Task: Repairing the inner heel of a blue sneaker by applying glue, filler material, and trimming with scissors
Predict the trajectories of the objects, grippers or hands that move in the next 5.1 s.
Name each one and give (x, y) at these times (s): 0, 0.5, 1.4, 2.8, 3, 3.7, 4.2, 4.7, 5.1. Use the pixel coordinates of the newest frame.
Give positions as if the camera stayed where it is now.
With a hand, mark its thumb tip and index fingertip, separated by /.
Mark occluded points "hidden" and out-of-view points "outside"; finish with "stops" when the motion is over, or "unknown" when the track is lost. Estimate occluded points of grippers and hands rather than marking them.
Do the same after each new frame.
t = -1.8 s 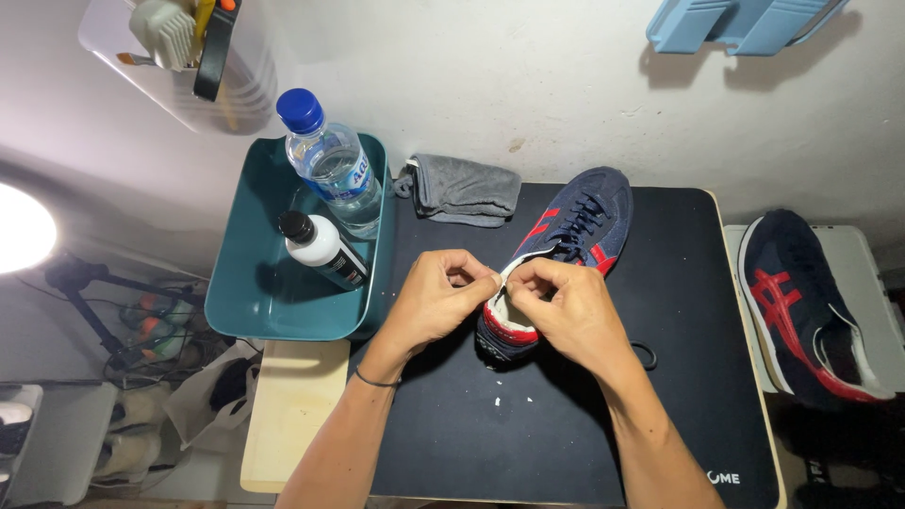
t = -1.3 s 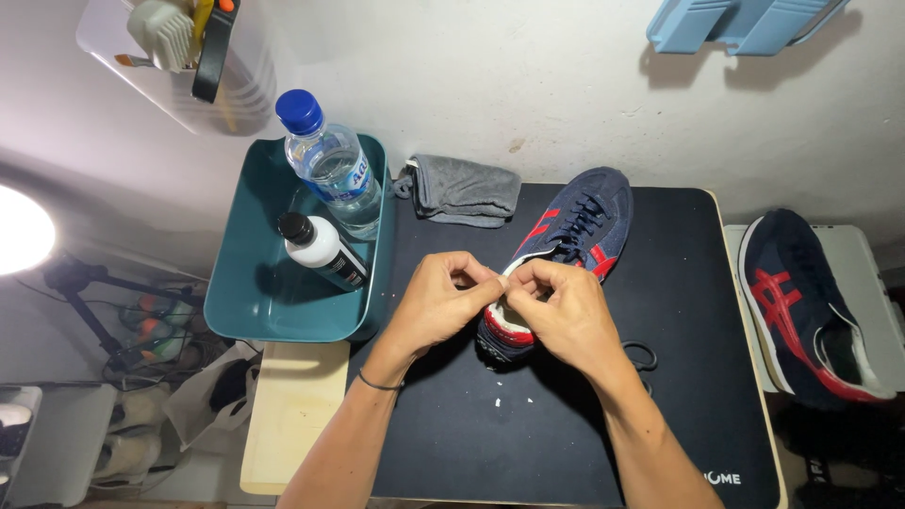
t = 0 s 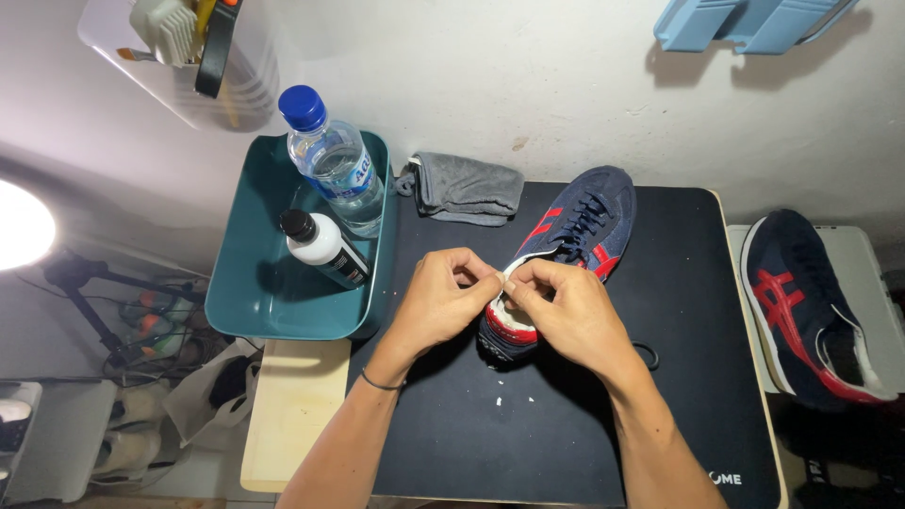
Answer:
navy sneaker with red stripes: (566, 254) (566, 254) (566, 254) (565, 255) (562, 252) (562, 264) (580, 237) (585, 246) (605, 245)
left hand: (503, 279)/(497, 282) (502, 276)/(498, 280) (502, 276)/(498, 282) (496, 280)/(499, 280) (493, 273)/(500, 275) (489, 280)/(497, 278) (496, 265)/(506, 262) (502, 274)/(512, 272) (496, 261)/(516, 266)
right hand: (510, 286)/(506, 295) (514, 290)/(511, 300) (514, 286)/(511, 295) (516, 290)/(516, 297) (545, 278)/(538, 289) (612, 264)/(626, 300) (562, 335)/(567, 341) (630, 334)/(589, 272) (645, 259)/(640, 221)

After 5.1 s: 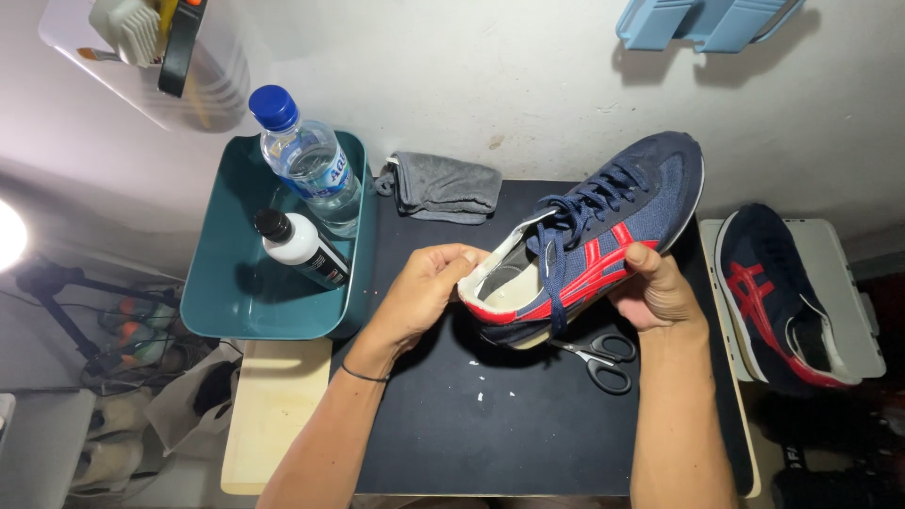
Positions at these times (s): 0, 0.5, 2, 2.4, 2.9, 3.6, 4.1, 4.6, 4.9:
navy sneaker with red stripes: (584, 239) (589, 239) (564, 260) stops
left hand: (477, 256)/(497, 261) (473, 272)/(488, 268) (496, 281)/(507, 277) (495, 289)/(508, 278) (506, 289)/(503, 268) (500, 275)/(501, 265) (492, 276)/(497, 268) (488, 266)/(485, 279) (496, 268)/(478, 285)
right hand: (623, 253)/(618, 216) (609, 271)/(614, 220) (596, 253)/(586, 216) (590, 255)/(577, 218) (598, 261)/(586, 221) (597, 265)/(588, 219) (592, 265)/(581, 220) (608, 261)/(594, 223) (604, 257)/(588, 219)

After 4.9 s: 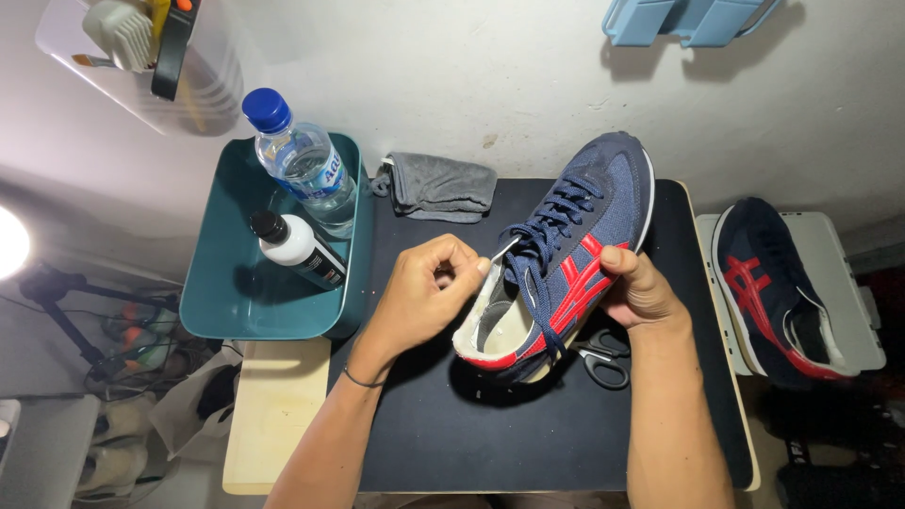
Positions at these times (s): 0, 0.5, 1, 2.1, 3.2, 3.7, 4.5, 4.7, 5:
navy sneaker with red stripes: (557, 257) (561, 262) (565, 258) (561, 250) (515, 272) (516, 275) (515, 274) (520, 280) (522, 283)
left hand: (486, 265)/(469, 282) (482, 264)/(491, 269) (531, 338)/(512, 320) (530, 320)/(499, 320) (485, 234)/(534, 236) (497, 240)/(521, 218) (518, 260)/(527, 229) (526, 268)/(526, 232) (532, 273)/(522, 231)
right hand: (595, 252)/(579, 215) (608, 214)/(582, 212) (605, 205)/(582, 213) (582, 210)/(571, 210) (545, 224)/(513, 228) (561, 224)/(574, 176) (549, 228)/(556, 210) (553, 230)/(561, 211) (560, 228)/(566, 216)

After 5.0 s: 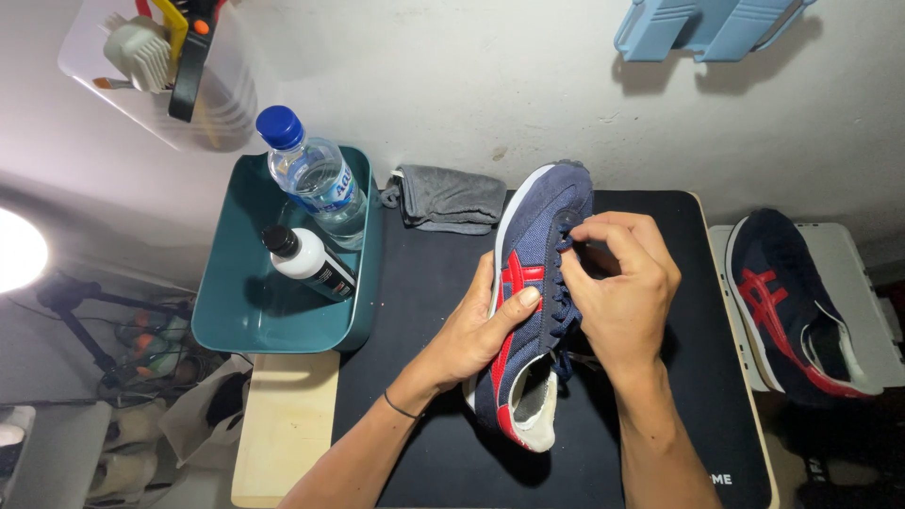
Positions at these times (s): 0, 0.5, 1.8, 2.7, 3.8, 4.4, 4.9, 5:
navy sneaker with red stripes: (532, 300) (531, 301) (518, 291) (495, 270) (501, 256) (509, 262) (474, 256) (475, 258)
left hand: (542, 291)/(532, 247) (544, 288)/(530, 251) (508, 252)/(526, 239) (490, 243)/(474, 213) (508, 277)/(467, 209) (510, 287)/(479, 213) (450, 284)/(447, 205) (452, 286)/(446, 208)
right hand: (570, 244)/(576, 233) (583, 248)/(587, 238) (602, 230)/(591, 264) (519, 286)/(518, 281) (525, 337)/(533, 352) (520, 354)/(523, 353) (569, 367)/(544, 349) (562, 376)/(536, 357)

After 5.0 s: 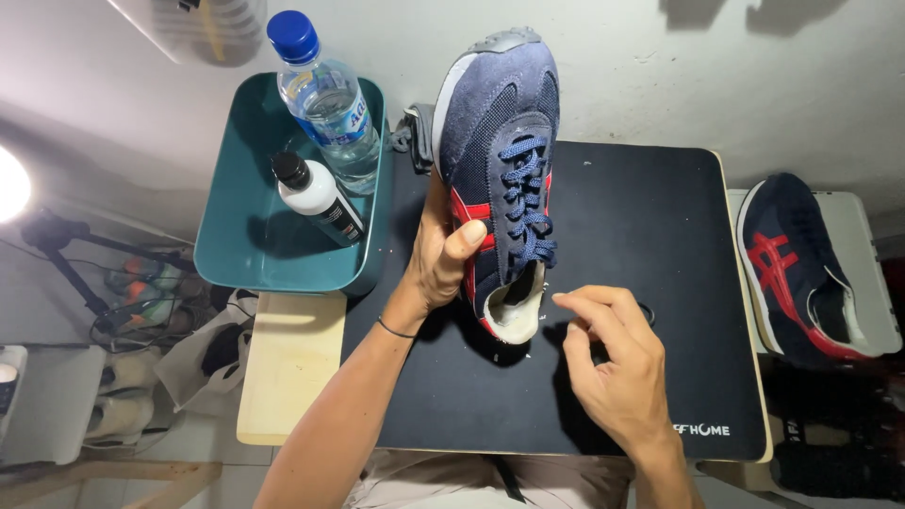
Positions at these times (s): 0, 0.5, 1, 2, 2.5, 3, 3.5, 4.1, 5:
navy sneaker with red stripes: (501, 195) (508, 205) (536, 210) (547, 222) (542, 213) (548, 220) (554, 222) stops
left hand: (478, 222)/(470, 141) (480, 247)/(487, 176) (499, 249)/(501, 159) (498, 257)/(529, 190) (496, 253)/(516, 177) (505, 261)/(523, 177) (510, 263)/(524, 182) (502, 256)/(526, 186) (514, 263)/(528, 197)
right hand: (581, 323)/(556, 302) (527, 340)/(514, 318) (504, 330)/(493, 327) (510, 329)/(515, 334) (493, 326)/(485, 320) (503, 326)/(510, 329) (507, 337)/(522, 338) (518, 335)/(501, 324) (517, 331)/(525, 344)

